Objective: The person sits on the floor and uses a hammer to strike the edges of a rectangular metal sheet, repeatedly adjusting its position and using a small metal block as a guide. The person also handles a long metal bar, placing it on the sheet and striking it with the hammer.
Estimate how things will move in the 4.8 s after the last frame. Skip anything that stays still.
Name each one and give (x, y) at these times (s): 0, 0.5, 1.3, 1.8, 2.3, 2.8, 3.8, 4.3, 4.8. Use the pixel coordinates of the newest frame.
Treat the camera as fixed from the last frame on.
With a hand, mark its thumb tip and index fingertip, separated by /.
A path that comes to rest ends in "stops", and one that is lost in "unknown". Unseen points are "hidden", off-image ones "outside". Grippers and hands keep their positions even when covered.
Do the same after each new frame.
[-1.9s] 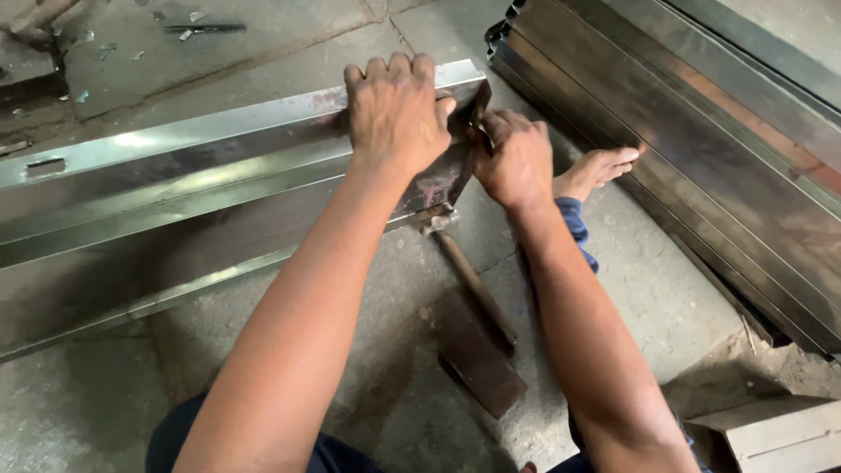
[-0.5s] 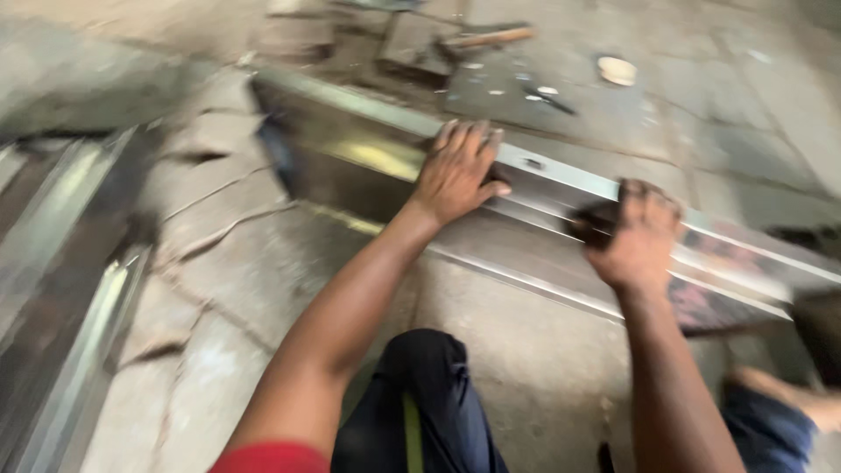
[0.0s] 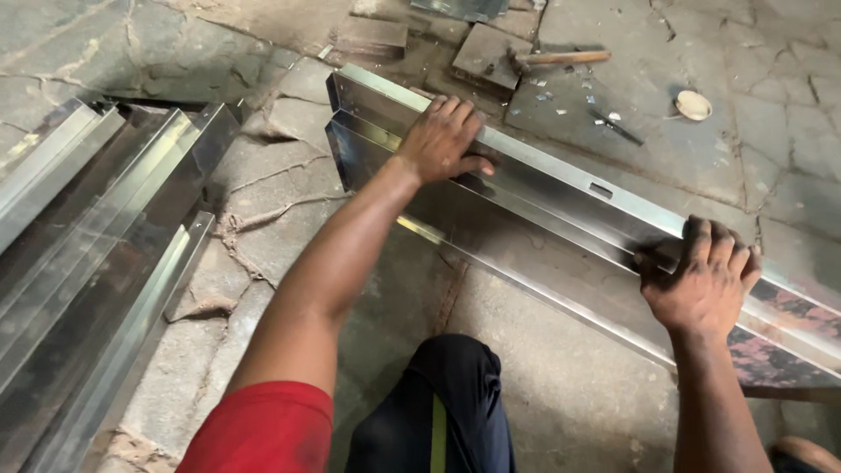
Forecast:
folded steel panel with slot and reddish stains: (565, 243) (555, 238) (562, 235) (553, 218) (544, 225) (573, 252) outside outside outside
left hand: (488, 172)/(473, 109) (434, 149)/(412, 86) (523, 227)/(564, 141) (519, 221)/(549, 131) (541, 225)/(557, 145) (555, 233)/(572, 153) (775, 295)/(731, 244) outside unknown
right hand: (636, 259)/(704, 220) (639, 258)/(713, 231) (635, 280)/(694, 210) (628, 265)/(682, 218) outside/(559, 438) (556, 472)/(570, 452) outside unknown

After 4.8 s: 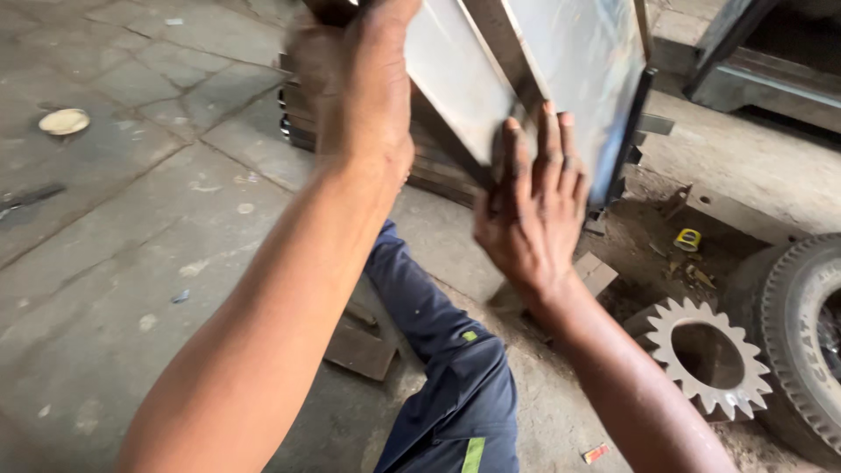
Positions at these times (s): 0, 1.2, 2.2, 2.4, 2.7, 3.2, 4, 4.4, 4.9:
folded steel panel with slot and reddish stains: (526, 79) (487, 107) hidden hidden hidden hidden (392, 76) hidden hidden
shiny folded steel sheet with blue end tab: hidden hidden outside outside outside outside (35, 282) (69, 391) (80, 372)
wooden-handled ball-peen hammer: (361, 315) (361, 315) (361, 315) (361, 315) (361, 315) (361, 315) (361, 315) (347, 304) (330, 272)
left hand: outside/(387, 5) (438, 167)/(417, 177) outside outside outside outside outside outside (215, 343)/(187, 319)
right hand: (494, 188)/(529, 120) (555, 141)/(568, 112) outside/(157, 467) (213, 400)/(215, 389) (262, 372)/(264, 360) (300, 334)/(297, 328) (354, 314)/(359, 290) (362, 313)/(373, 292) (356, 303)/(366, 289)

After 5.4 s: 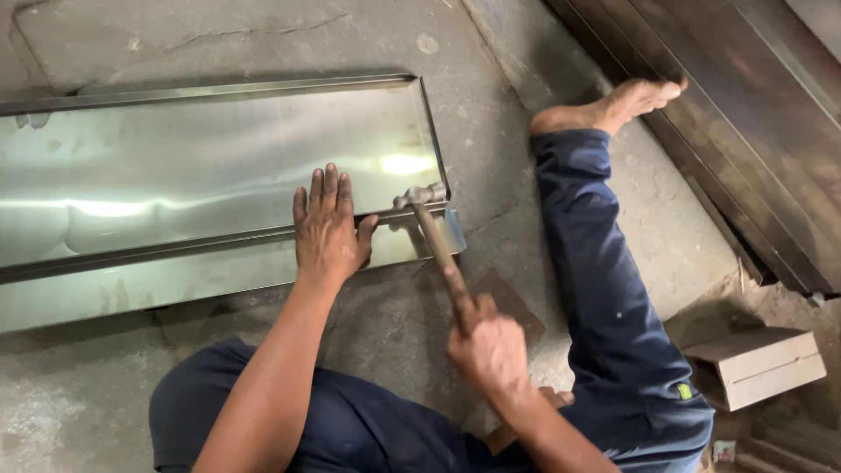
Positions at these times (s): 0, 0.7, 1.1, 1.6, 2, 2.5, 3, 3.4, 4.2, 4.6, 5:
wooden-handled ball-peen hammer: (444, 256) (425, 189) (422, 151) (418, 130) (524, 184) (562, 236) (550, 237) stops
small rusty metal block: (510, 305) (510, 305) (510, 305) (510, 305) (510, 305) (495, 317) (457, 281) (438, 232) (433, 236) stops
left hand: (371, 217)/(338, 174) (373, 215)/(337, 173) (376, 214)/(340, 174) (378, 213)/(342, 174) (380, 215)/(348, 178) (486, 341)/(514, 292) (476, 321)/(455, 264) (439, 265)/(427, 202) (423, 269)/(413, 237) (415, 265)/(412, 243) (422, 275)/(412, 243)
right hand: (455, 313)/(451, 262) (430, 236)/(432, 186) (422, 196)/(426, 151) (426, 168)/(428, 139) (530, 216)/(528, 192) (561, 274)/(569, 254) (516, 306)/(534, 266) (479, 229)/(469, 223) (463, 233)/(459, 229) stops

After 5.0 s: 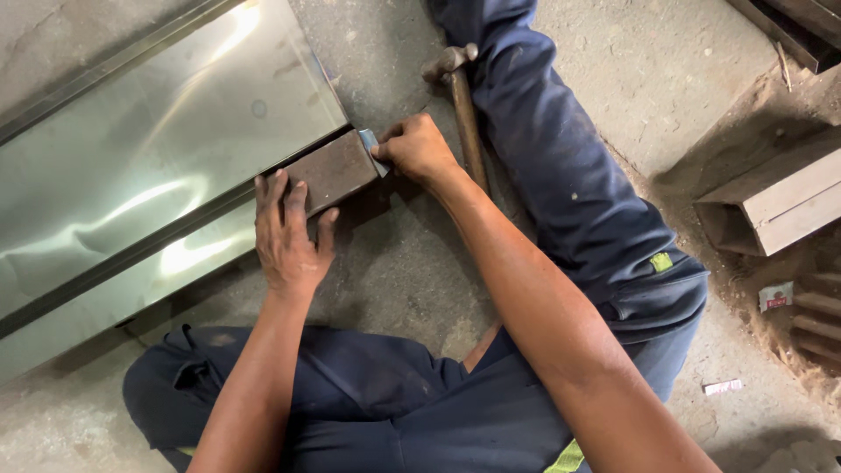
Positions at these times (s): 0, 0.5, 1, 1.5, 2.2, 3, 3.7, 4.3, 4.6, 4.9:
wooden-handled ball-peen hammer: (465, 121) (465, 121) (465, 121) (465, 121) (468, 178) (439, 210) (408, 230) (383, 192) (402, 190) (419, 192)
small rusty metal block: (328, 175) (321, 177) (319, 176) (315, 180) (312, 169) (308, 162) (298, 179) (276, 178) (278, 182) (286, 180)
left hand: (333, 212)/(302, 184) (339, 220)/(295, 179) (335, 218)/(299, 176) (321, 229)/(293, 179) (310, 216)/(285, 171) (303, 202)/(283, 162) (303, 214)/(278, 169) (288, 208)/(258, 185) (289, 210)/(260, 190) (292, 212)/(267, 196)
right hand: (376, 150)/(384, 150) (366, 147)/(383, 146) (368, 150)/(378, 151) (365, 153)/(373, 158) (452, 175)/(454, 153) (414, 218)/(442, 169) (406, 231)/(419, 179) (380, 206)/(391, 157) (384, 203)/(399, 153) (385, 216)/(401, 166)

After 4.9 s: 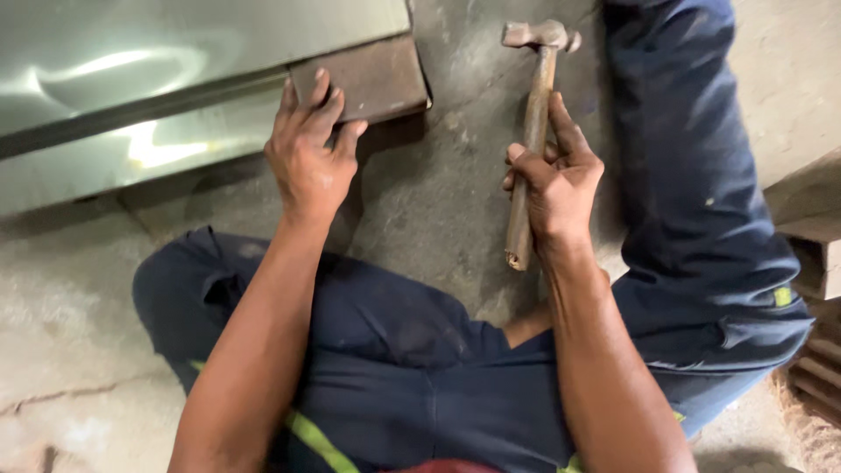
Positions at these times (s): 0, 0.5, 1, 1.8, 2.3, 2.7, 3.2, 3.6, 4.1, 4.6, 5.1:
shiny folded steel sheet with blue end tab: (191, 59) (191, 59) (191, 59) (191, 59) (191, 59) (191, 59) (191, 59) (191, 59) (102, 21) (63, 53) (288, 3)
wooden-handled ball-peen hammer: (532, 142) (497, 175) (493, 165) (468, 141) (472, 199) (400, 186) (424, 198) (442, 196) (467, 218) (466, 253) (466, 253)
small rusty metal block: (360, 83) (356, 83) (357, 75) (357, 82) (335, 148) (364, 198) (365, 174) (350, 182) stops
left hand: (356, 126)/(333, 97) (361, 121)/(336, 100) (362, 116)/(337, 96) (371, 132)/(324, 71) (308, 165)/(290, 190) (332, 186)/(311, 216) (319, 171)/(296, 191) (306, 161)/(278, 139) (289, 137)/(272, 145) (211, 129)/(262, 148) (231, 137)/(248, 142)
right hand: (486, 160)/(515, 104) (476, 181)/(507, 122) (470, 178)/(493, 121) (455, 159)/(475, 102) (463, 219)/(486, 151) (422, 221)/(388, 141) (442, 250)/(419, 173) (455, 252)/(438, 175) (471, 239)/(489, 197) (434, 50)/(449, 63) (475, 275)/(480, 269)

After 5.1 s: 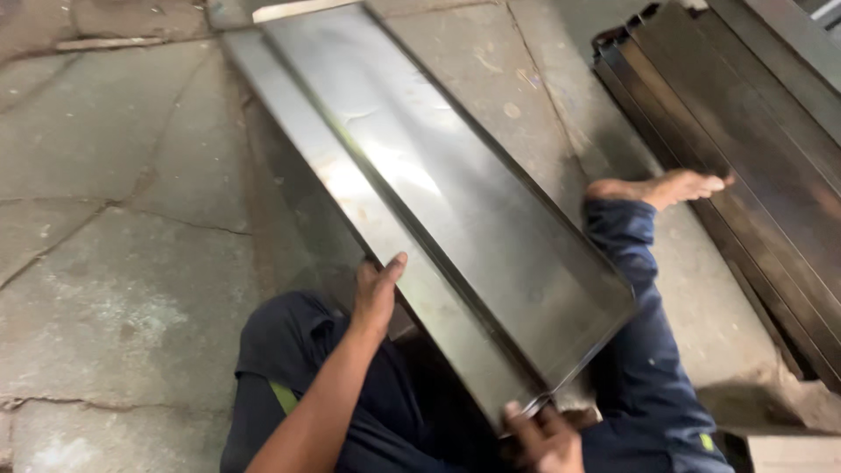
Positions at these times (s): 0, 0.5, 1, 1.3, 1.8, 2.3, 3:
shiny folded steel sheet with blue end tab: (434, 210) (374, 237) (306, 218) (259, 234) (300, 170) (325, 188) (243, 158)
wooden-handled ball-peen hammer: (516, 378) (516, 378) (516, 378) (516, 378) (514, 382) (529, 340) (175, 245)
left hand: (400, 258)/(396, 266) (294, 246)/(310, 260) (369, 192)/(324, 186) (383, 202)/(372, 181) (344, 242)/(339, 219) (385, 243)/(362, 237) (381, 181)/(350, 146)
right hand: (512, 406)/(511, 408) (524, 353)/(535, 340) (331, 437)/(326, 411) (372, 417)/(373, 395) (499, 375)/(526, 350) (502, 345)/(521, 324) (189, 250)/(167, 227)

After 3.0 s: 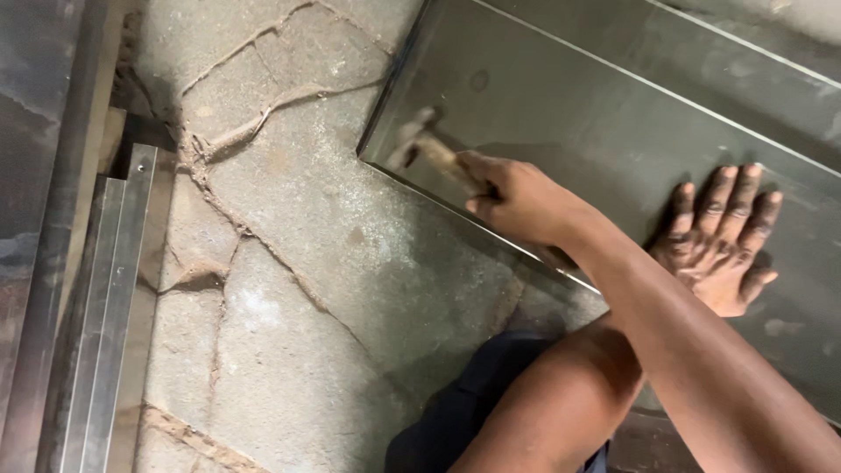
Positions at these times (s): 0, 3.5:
wooden-handled ball-peen hammer: (467, 177) (788, 351)
right hand: (481, 198)/(470, 148) outside/(826, 368)

